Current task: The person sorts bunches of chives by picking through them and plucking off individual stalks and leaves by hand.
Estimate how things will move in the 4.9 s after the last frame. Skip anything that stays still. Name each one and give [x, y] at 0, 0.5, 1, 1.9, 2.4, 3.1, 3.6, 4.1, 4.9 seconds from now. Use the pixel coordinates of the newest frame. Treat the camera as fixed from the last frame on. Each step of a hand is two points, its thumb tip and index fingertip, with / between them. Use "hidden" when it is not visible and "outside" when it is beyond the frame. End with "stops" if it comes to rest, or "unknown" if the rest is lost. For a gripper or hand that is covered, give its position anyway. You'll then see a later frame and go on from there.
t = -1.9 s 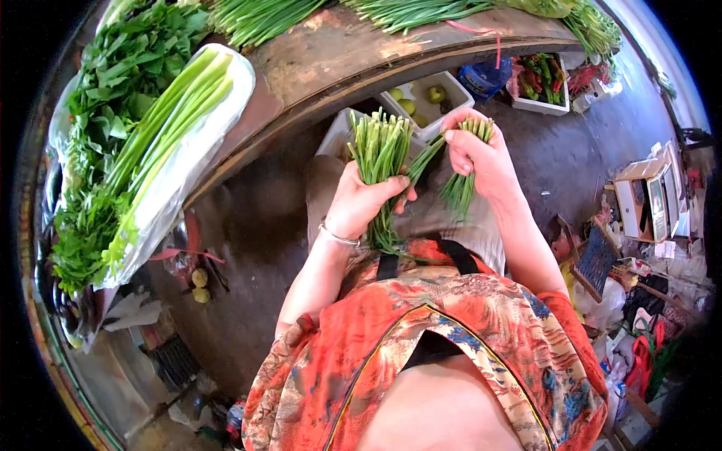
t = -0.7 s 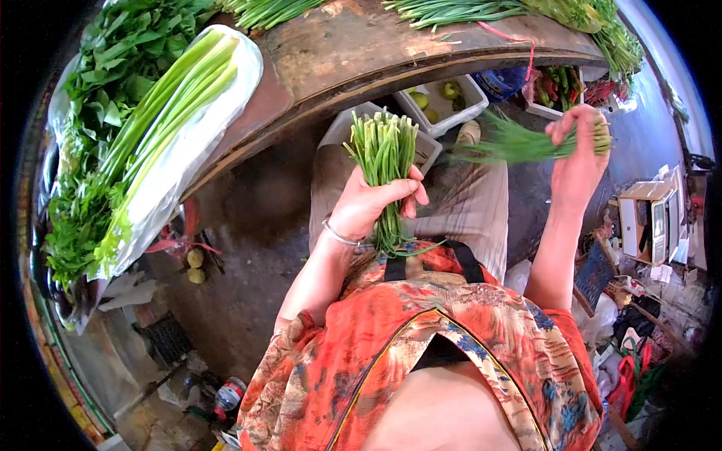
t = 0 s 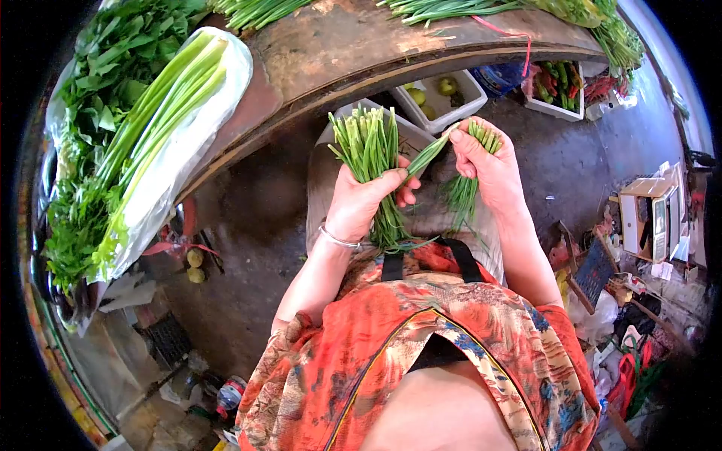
bunch of green chives: [376, 171] [364, 172] [361, 165] [396, 150] [399, 161] [359, 158] [400, 171] [389, 165] [374, 164]
bunch of green chives: [470, 169] [514, 136] [510, 148] [480, 161] [460, 161] [532, 146] [468, 169] [475, 164] [504, 151]
left hand: [402, 170]/[406, 162] [390, 170]/[393, 164] [387, 161]/[386, 154] [428, 159]/[425, 150] [426, 170]/[424, 153] [391, 154]/[393, 146] [427, 182]/[439, 164] [420, 161]/[424, 153] [400, 161]/[401, 154]
right hand: [457, 132]/[450, 133] [577, 104]/[559, 100] [544, 110]/[532, 107] [504, 119]/[498, 120] [442, 130]/[438, 120] [565, 112]/[555, 108] [448, 139]/[444, 135] [470, 123]/[462, 124] [524, 108]/[515, 105]

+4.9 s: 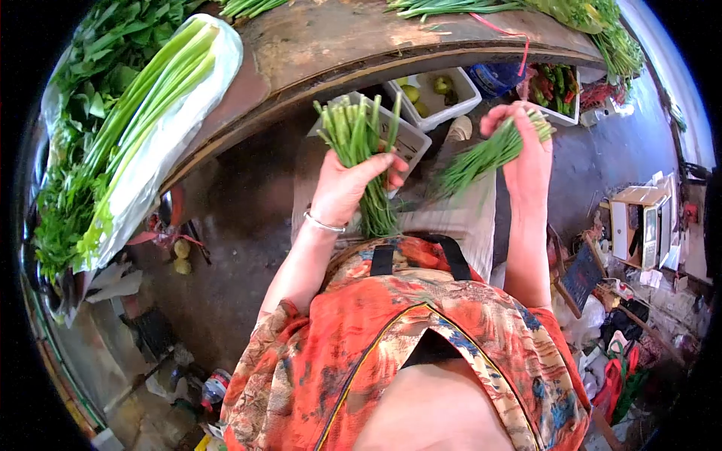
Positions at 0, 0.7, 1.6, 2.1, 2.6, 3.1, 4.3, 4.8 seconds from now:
bunch of green chives: [362, 158] [382, 167] [341, 155] [358, 148] [391, 158] [383, 158] [377, 166] [383, 167]
bunch of green chives: [496, 150] [459, 167] [542, 151] [505, 161] [461, 176] [457, 173] [458, 162] [451, 159]
left hand: [389, 156]/[391, 149] [415, 179]/[415, 164] [365, 139]/[367, 136] [391, 145]/[393, 139] [423, 166]/[422, 157] [415, 165]/[414, 159] [408, 177]/[416, 164] [414, 180]/[420, 162]
right hand: [520, 108]/[510, 104] [432, 140]/[433, 131] [565, 116]/[559, 113] [526, 120]/[516, 116] [450, 146]/[446, 137] [444, 148]/[441, 141] [445, 125]/[443, 126] [438, 128]/[436, 129]

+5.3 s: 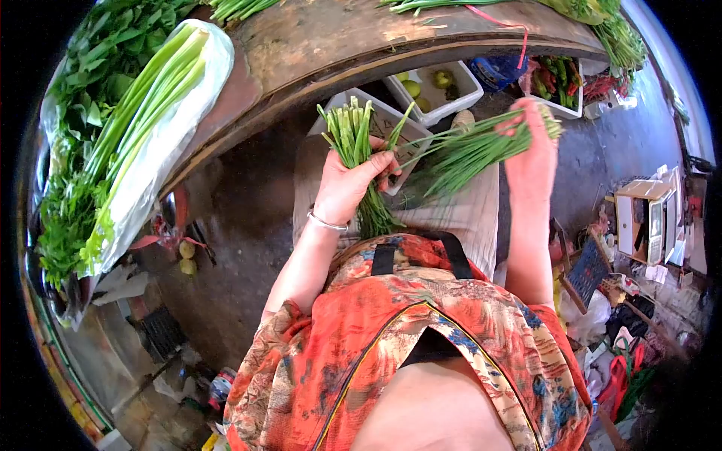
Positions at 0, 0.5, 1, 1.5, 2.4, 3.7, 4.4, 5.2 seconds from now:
bunch of green chives: [359, 161] [379, 165] [342, 156] [384, 164] [348, 158] [402, 156] [360, 146] [384, 151]
bunch of green chives: [493, 143] [453, 160] [513, 138] [450, 160] [493, 145] [469, 151] [505, 141] [487, 150]
left hand: [390, 155]/[389, 148] [408, 164]/[409, 157] [371, 141]/[375, 138] [424, 179]/[420, 163] [378, 152]/[375, 151] [425, 168]/[426, 162] [388, 141]/[385, 136] [412, 151]/[412, 152]
right hand: [529, 107]/[519, 104] [443, 130]/[440, 121] [564, 108]/[552, 101] [428, 138]/[428, 121] [526, 102]/[521, 99] [487, 111]/[482, 110] [558, 108]/[551, 101] [539, 109]/[531, 104]

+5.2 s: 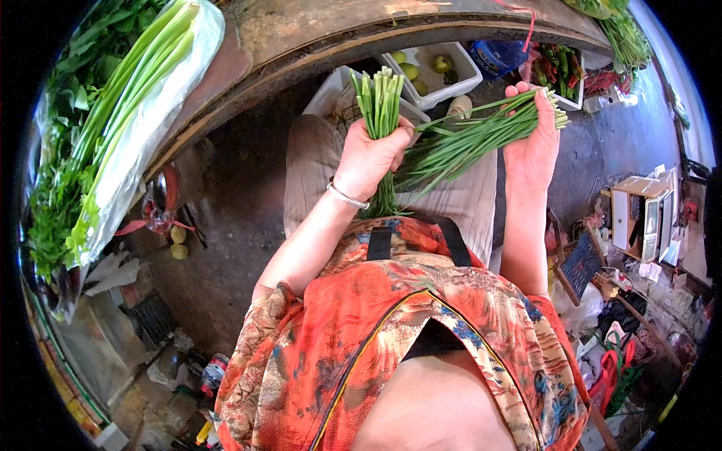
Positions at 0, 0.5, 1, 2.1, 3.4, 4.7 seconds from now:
bunch of green chives: [381, 130] [361, 128] [387, 141] [341, 139] [356, 134] [385, 141]
bunch of green chives: [489, 133] [508, 136] [452, 141] [506, 130] [503, 133] [473, 145]
left hand: [411, 131]/[410, 132] [396, 128]/[386, 113] [425, 157]/[422, 130] [365, 120]/[365, 117] [382, 123]/[386, 118] [408, 134]/[415, 128]
right hand: [544, 95]/[536, 89] [540, 94]/[537, 87] [430, 112]/[432, 97] [562, 100]/[554, 94] [537, 92]/[530, 87] [469, 109]/[465, 99]

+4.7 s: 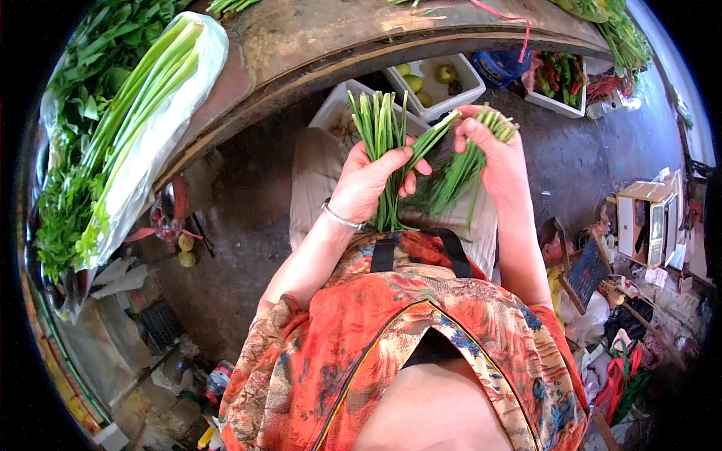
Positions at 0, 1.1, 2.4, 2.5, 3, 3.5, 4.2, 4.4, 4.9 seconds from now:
bunch of green chives: [385, 156] [344, 143] [396, 156] [393, 159] [363, 150] [367, 136] [395, 155] [394, 152] [370, 154]
bunch of green chives: [470, 158] [503, 146] [499, 159] [497, 156] [488, 173] [481, 166] [452, 169] [457, 166] hidden
left hand: [407, 149]/[414, 142] [370, 131]/[372, 130] [416, 172]/[414, 168] [415, 173]/[413, 171] [390, 151]/[386, 150] [394, 147]/[385, 130] [421, 165]/[424, 170] [424, 162]/[426, 165] [396, 158]/[401, 161]
right hand: [466, 122]/[463, 112] [552, 112]/[553, 109] [553, 126]/[551, 121] [551, 126]/[549, 121] [554, 119]/[540, 123] [494, 118]/[493, 112] [433, 131]/[429, 119] [453, 123]/[456, 124] unknown

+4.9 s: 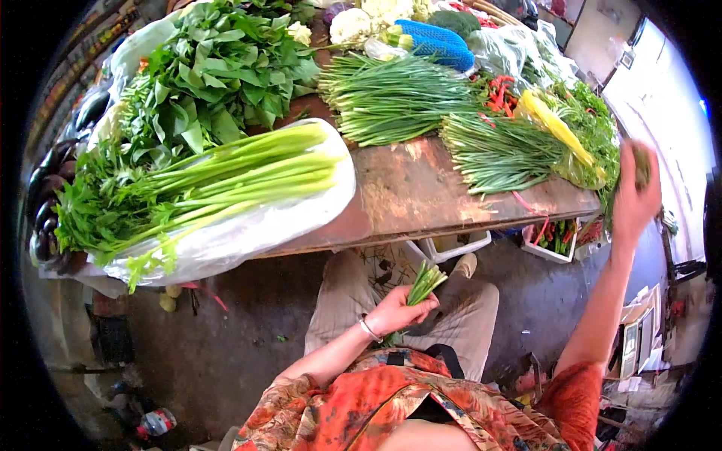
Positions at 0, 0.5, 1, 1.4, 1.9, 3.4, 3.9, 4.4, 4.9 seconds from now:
bunch of green chives: [415, 297] [408, 294] [412, 292] [434, 301] [437, 305] [419, 299] [424, 299] [410, 292] [410, 287]
bunch of green chives: [626, 186] [378, 83] [389, 100] [389, 100] hidden hidden hidden hidden hidden
small bunch of chive stalks: hidden hidden hidden hidden hidden [456, 299] [483, 301] [481, 293] [478, 294]
left hand: [435, 304]/[435, 306] [425, 303]/[427, 303] [431, 303]/[433, 301] [450, 315]/[459, 305] [450, 303]/[457, 302] [435, 292]/[436, 283] [439, 297]/[441, 295] [429, 288]/[429, 290] [430, 287]/[427, 285]
right hand: [625, 151]/[627, 145] [324, 127]/[332, 74] [386, 153]/[387, 90] [484, 291]/[475, 277] [474, 293]/[469, 289] [490, 274]/[476, 271] [478, 275]/[474, 269] [510, 267]/[504, 263] [511, 267]/[507, 265]

